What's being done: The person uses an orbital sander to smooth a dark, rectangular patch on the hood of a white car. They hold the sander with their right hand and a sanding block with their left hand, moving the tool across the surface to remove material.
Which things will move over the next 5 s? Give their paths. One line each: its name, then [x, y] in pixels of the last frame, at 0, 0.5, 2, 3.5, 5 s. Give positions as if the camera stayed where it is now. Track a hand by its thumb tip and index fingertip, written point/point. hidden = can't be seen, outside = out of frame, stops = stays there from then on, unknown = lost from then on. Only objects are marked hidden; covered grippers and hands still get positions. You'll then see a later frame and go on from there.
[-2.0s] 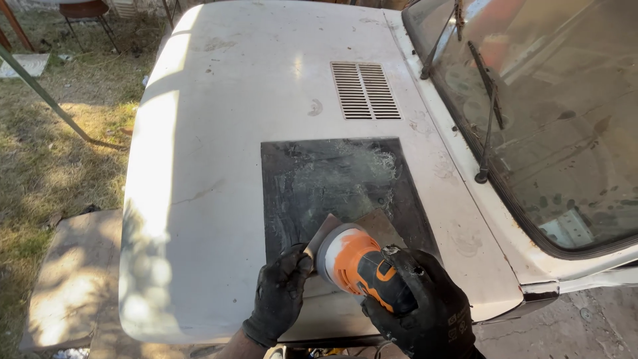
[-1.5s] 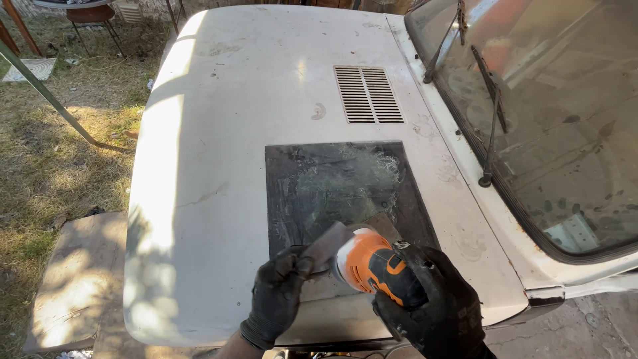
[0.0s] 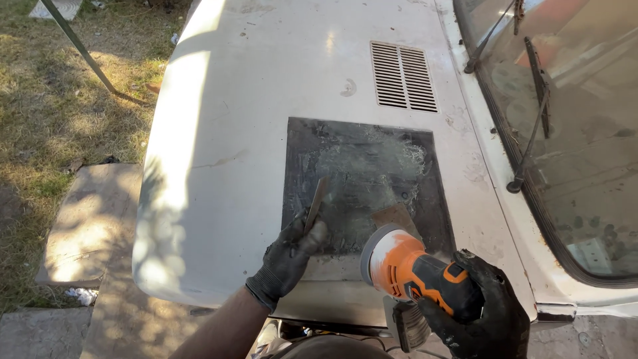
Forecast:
orange and black orbital sander: [414, 272] [413, 274] [405, 279] [401, 266] hidden
narrow rectangular metal plate: [316, 203] [313, 200] [348, 254] [345, 248] [349, 242]
left hand: [322, 228]/[325, 208] [295, 212]/[325, 214] [344, 264]/[350, 250] [337, 258]/[342, 250] [338, 255]/[344, 237]
right hand: [427, 295]/[464, 255] [425, 298]/[467, 258] [402, 314]/[442, 269] [409, 297]/[438, 254] unknown

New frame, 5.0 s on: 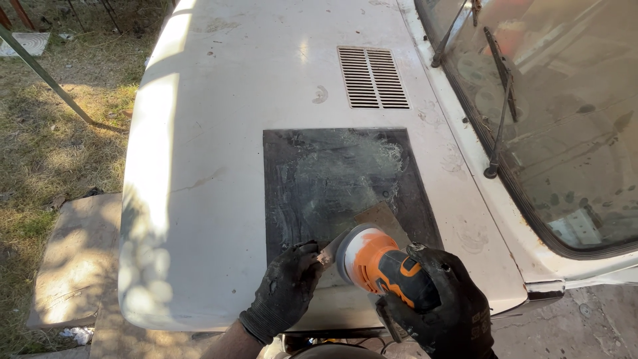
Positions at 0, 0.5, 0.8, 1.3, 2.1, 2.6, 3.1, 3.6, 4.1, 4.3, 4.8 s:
orange and black orbital sander: hidden [385, 265] [386, 267] [380, 267] [375, 268] [375, 270] [380, 268] [368, 276] [370, 270] [377, 269] [379, 270]
left hand: [320, 264]/[325, 245] [319, 265]/[327, 251] [318, 266]/[327, 256] [322, 268]/[325, 250] [316, 262]/[321, 248] [316, 267]/[321, 249] [315, 266]/[316, 254] [312, 259]/[318, 245] [311, 262]/[310, 248] [306, 260]/[310, 252] [310, 260]/[314, 246]

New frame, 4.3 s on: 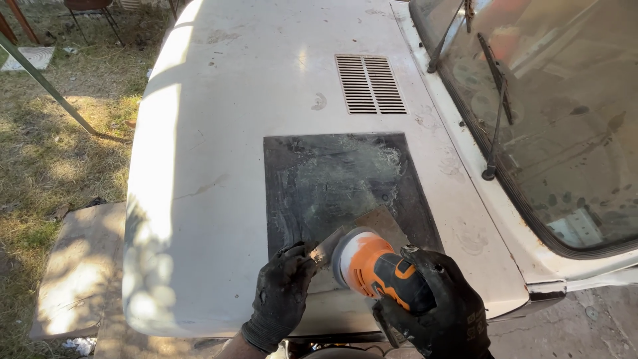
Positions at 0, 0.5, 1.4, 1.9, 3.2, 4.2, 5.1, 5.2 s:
orange and black orbital sander: [379, 269] [381, 268] [382, 268] [380, 269] [379, 266] [380, 275] [400, 291] [402, 293]
left hand: [309, 261]/[313, 253] [313, 261]/[317, 247] [316, 262]/[320, 250] [316, 262]/[319, 251] [318, 264]/[323, 259] [317, 263]/[315, 249] [316, 268]/[318, 273] [320, 269]/[323, 270]
right hand: [386, 297]/[412, 251] [413, 304]/[388, 298] [404, 295]/[394, 278] [417, 291]/[391, 287] [393, 296]/[409, 255] [391, 277]/[399, 261] [460, 320]/[413, 301] [459, 315]/[417, 306]

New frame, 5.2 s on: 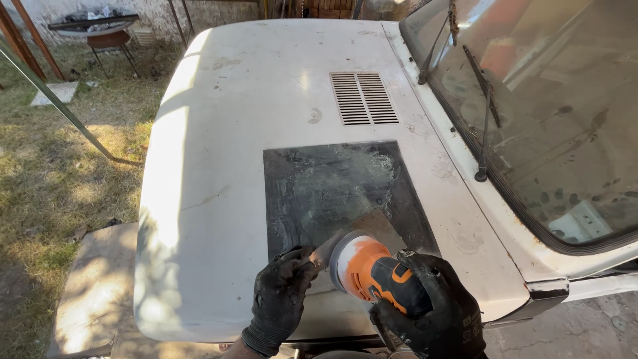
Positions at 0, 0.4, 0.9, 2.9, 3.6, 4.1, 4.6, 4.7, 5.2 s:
orange and black orbital sander: [376, 272] [385, 279] [365, 275] hidden hidden hidden [372, 283] [382, 271] [402, 218]
narrow rectangular metal plate: [324, 250] [327, 248] [318, 251] [321, 219] [321, 219] [321, 219] [321, 219] [321, 219] [321, 224]
left hand: [311, 264]/[315, 265] [315, 264]/[317, 257] [311, 262]/[314, 248] [331, 244]/[365, 249] [332, 240]/[363, 245] [335, 239]/[365, 243] [331, 237]/[343, 235] [326, 237]/[324, 223] [325, 243]/[315, 222]
right hand: [425, 288]/[391, 284] [428, 316]/[390, 306] [401, 317]/[372, 310] unknown

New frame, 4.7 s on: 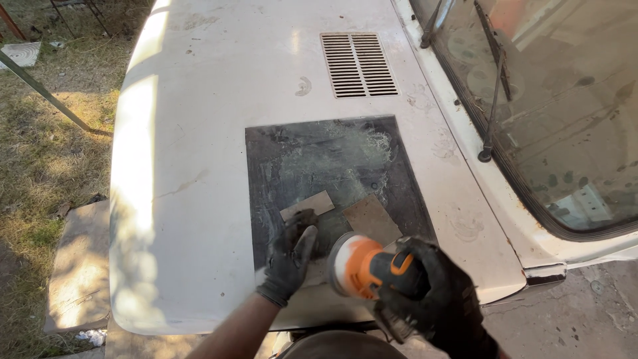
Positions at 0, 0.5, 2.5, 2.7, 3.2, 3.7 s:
orange and black orbital sander: [373, 267] [396, 208] [395, 206] [390, 208] stops
narrow rectangular metal plate: [307, 207] [309, 210] [314, 269] [317, 256] [302, 236] [308, 226]
left hand: [312, 230]/[311, 214] [313, 230]/[302, 208] [297, 260]/[291, 246] [296, 255]/[295, 233] [296, 240]/[291, 231] [296, 237]/[294, 231]
right hand: [386, 306]/[408, 258] [389, 204]/[404, 170] [397, 200]/[400, 172] [395, 197]/[402, 166] [393, 195]/[402, 168] [394, 197]/[400, 172]

